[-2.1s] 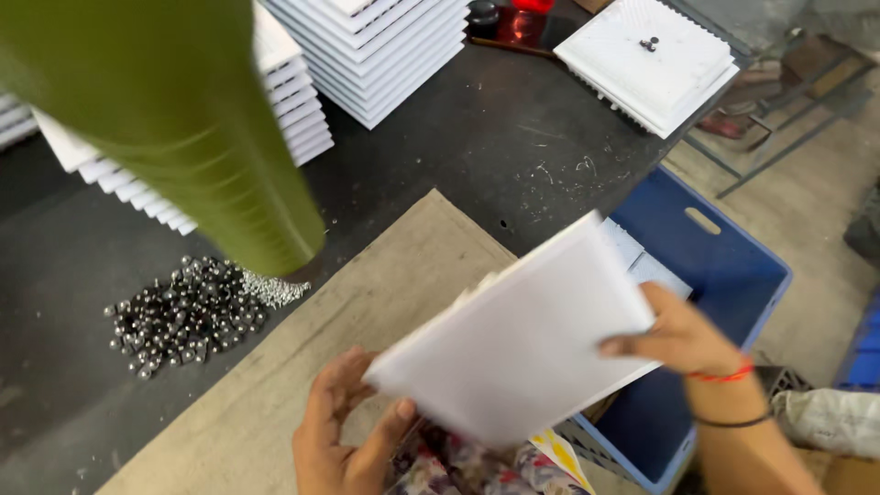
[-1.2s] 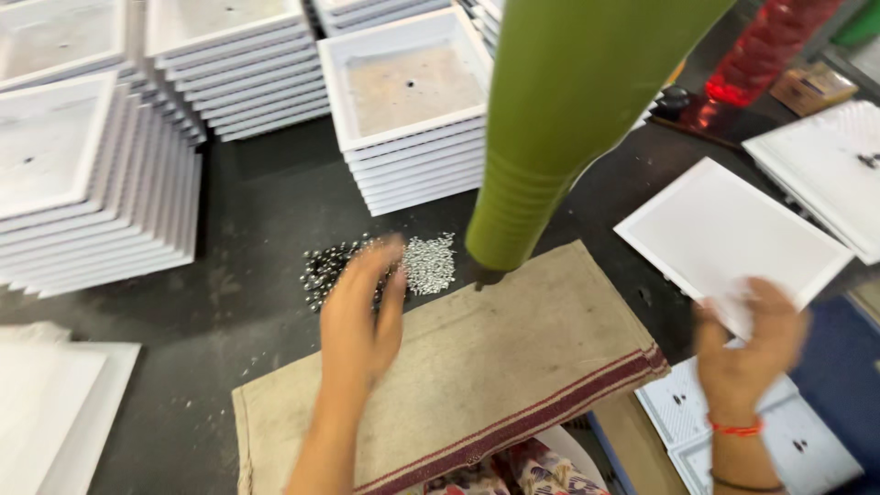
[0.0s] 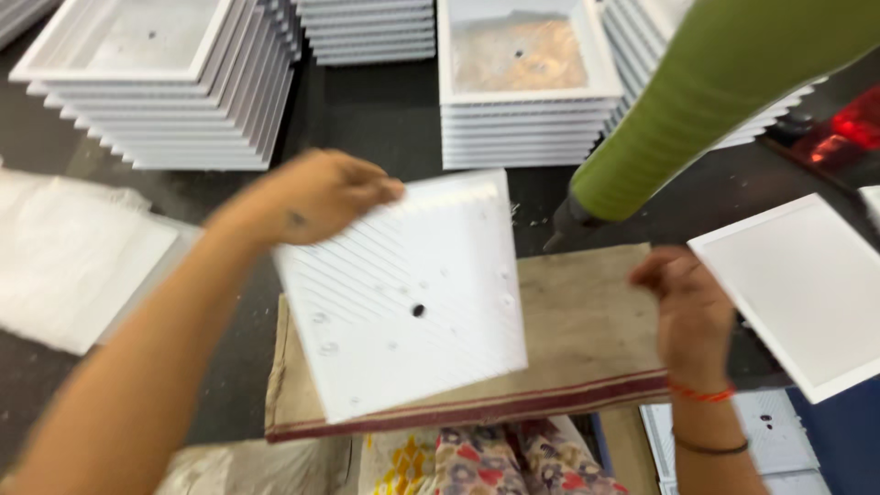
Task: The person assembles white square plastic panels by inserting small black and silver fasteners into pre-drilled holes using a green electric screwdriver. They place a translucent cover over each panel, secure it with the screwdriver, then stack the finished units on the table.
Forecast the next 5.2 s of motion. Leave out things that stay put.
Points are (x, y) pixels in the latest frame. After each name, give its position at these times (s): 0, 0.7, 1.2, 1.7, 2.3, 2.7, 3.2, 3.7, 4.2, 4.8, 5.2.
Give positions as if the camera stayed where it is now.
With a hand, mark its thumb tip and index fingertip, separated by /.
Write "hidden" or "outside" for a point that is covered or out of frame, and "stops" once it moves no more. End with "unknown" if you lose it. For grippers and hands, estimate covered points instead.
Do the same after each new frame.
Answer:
white square ribbed panel housing: (406, 296) (446, 323) stops
green electric screwdriver: (708, 96) (614, 163) (581, 204) (565, 214) (566, 200) (565, 203) (589, 195) (600, 208) (582, 209) (575, 204) (567, 191)
small black clip fastener: hidden hidden (357, 221) (351, 223) (337, 201) (328, 195) (424, 279) (437, 289) stops
left hand: (403, 184)/(393, 186) (388, 215)/(377, 216) (367, 221)/(367, 209) (360, 227)/(351, 221) (340, 203)/(340, 194) (332, 196)/(330, 189) (419, 278)/(423, 269) (436, 295)/(433, 286) (427, 306)/(433, 296) (428, 305)/(433, 294) (425, 302)/(429, 288)
right hand: (689, 259)/(652, 255) (526, 180)/(548, 144) (483, 224)/(501, 202) (462, 236)/(480, 218) (458, 230)/(475, 213) (446, 243)/(461, 220) (503, 212)/(523, 193) (499, 222)/(522, 210) (466, 233)/(490, 218) (450, 242)/(467, 221) (451, 236)/(468, 216)

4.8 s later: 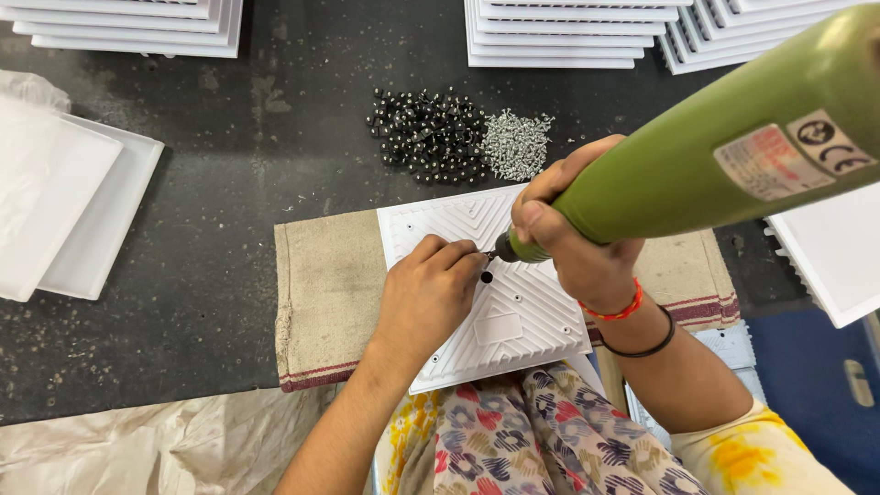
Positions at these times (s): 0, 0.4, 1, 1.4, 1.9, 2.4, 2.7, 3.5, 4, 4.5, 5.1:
white square ribbed panel housing: (485, 286) (486, 286) (483, 289) (482, 290) (481, 288) (482, 287) (483, 285) (556, 329) (483, 291) (476, 312) (480, 311)
green electric screwdriver: (708, 158) (701, 140) (696, 156) (687, 157) (673, 160) (671, 135) (744, 97) hidden hidden hidden hidden
left hand: (473, 273)/(480, 260) (470, 270)/(476, 254) (434, 265)/(445, 241) (433, 263)/(444, 240) (432, 263)/(443, 239) (449, 275)/(447, 241) (446, 366)/(466, 306) (473, 327)/(460, 292) (428, 298)/(369, 250) (372, 307)/(345, 273) (303, 289)/(294, 265)
right hand: (533, 205)/(567, 179) (537, 198)/(572, 172) (533, 202)/(568, 182) (526, 201)/(561, 180) (534, 203)/(565, 182) (522, 198)/(553, 167) (658, 110)/(704, 66) (601, 231)/(609, 205) (543, 261)/(546, 227) (543, 283)/(558, 251) (557, 290)/(569, 262)

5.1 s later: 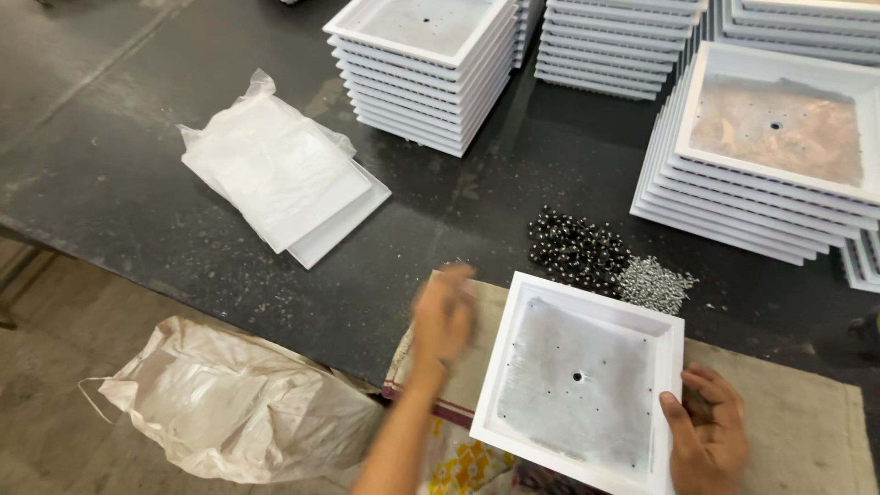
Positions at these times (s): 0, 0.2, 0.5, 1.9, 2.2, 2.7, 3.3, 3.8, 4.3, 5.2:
white square ribbed panel housing: (580, 381) (576, 384) (572, 378) (596, 343) (596, 343) (596, 343) (596, 343) (596, 343) (609, 345) (595, 370)
translucent square cover sheet: (278, 179) (278, 179) (284, 171) (682, 411) (672, 391) (634, 374) (647, 381) (602, 366) (597, 363) (594, 375)
left hand: (462, 291)/(464, 272) (339, 225)/(336, 204) (328, 225)/(332, 208) (518, 327)/(514, 306) (493, 301)/(495, 296) (498, 300)/(500, 295) (498, 301)/(502, 295) (501, 302)/(506, 299) (562, 346)/(551, 300) (540, 398)/(501, 329)
right hand: (663, 395)/(684, 375) (656, 395)/(675, 375) (657, 390)/(673, 371) (764, 424)/(788, 379) (757, 403)/(759, 358) (719, 389)/(726, 349) (729, 390)/(740, 355) (673, 366)/(693, 347) (613, 370)/(659, 308) (633, 438)/(664, 368)

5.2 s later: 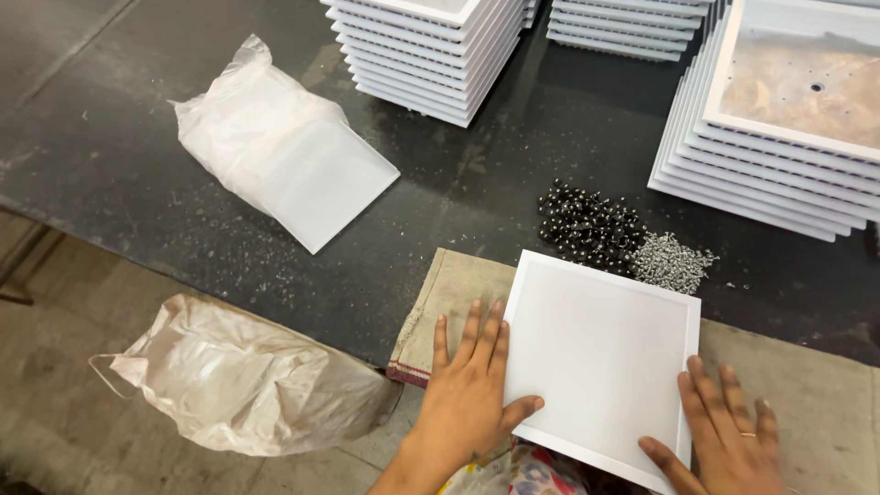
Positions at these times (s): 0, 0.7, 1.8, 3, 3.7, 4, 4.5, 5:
white square ribbed panel housing: (602, 366) (606, 349) (573, 388) (667, 401) (683, 387) (688, 383) (662, 385) (662, 384)
translucent square cover sheet: (602, 366) (611, 349) (577, 390) hidden hidden hidden hidden hidden
small black clip fastener: hidden hidden hidden (643, 338) (651, 317) (653, 314) (657, 322) (648, 322)
left hand: (541, 399)/(499, 323) (626, 437)/(616, 326) (520, 365)/(496, 327) (610, 402)/(625, 354) (617, 354)/(614, 336) (623, 364)/(617, 330) (622, 378)/(618, 336) (617, 382)/(614, 333)
right hand: (643, 437)/(679, 363) (624, 412)/(656, 341) (657, 481)/(686, 417) (776, 444)/(743, 391) (735, 261)/(738, 256) (780, 315)/(775, 300) (760, 424)/(740, 404) (715, 401)/(701, 391)

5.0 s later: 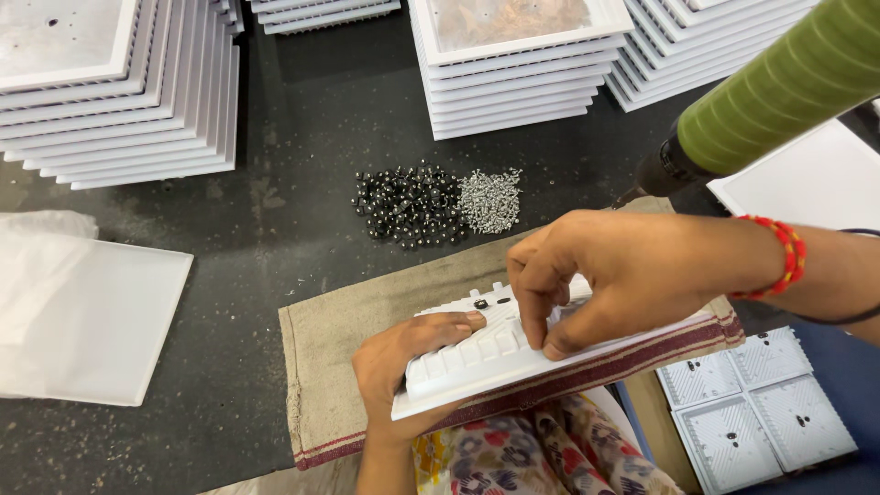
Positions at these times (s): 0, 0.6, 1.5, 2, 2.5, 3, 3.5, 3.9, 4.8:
white square ribbed panel housing: (523, 349) (535, 334) (510, 313) (503, 307) (516, 313) (505, 309) (546, 349) (538, 368) (536, 356)
green electric screwdriver: (770, 96) (830, 49) (805, 200) (814, 174) outside (840, 128) stops
small black clip fastener: (481, 304) hidden hidden hidden hidden hidden (537, 293) (535, 314) (524, 304)
small silver screw: (545, 346) (553, 336) (551, 307) hidden hidden hidden hidden hidden hidden
left hand: (484, 380)/(460, 332) (490, 361)/(464, 318) (498, 334)/(467, 293) (494, 327)/(467, 291) (469, 352)/(432, 309) (395, 381)/(345, 327) (507, 393)/(485, 348) (492, 410)/(464, 368) (494, 400)/(461, 358)
right hand: (560, 353)/(547, 349) (664, 137)/(711, 47) (691, 252)/(754, 151) (635, 269)/(688, 167) (863, 237)/outside (592, 368)/(593, 325) (652, 347)/(624, 288) (560, 205)/(558, 177) (571, 252)/(567, 249)

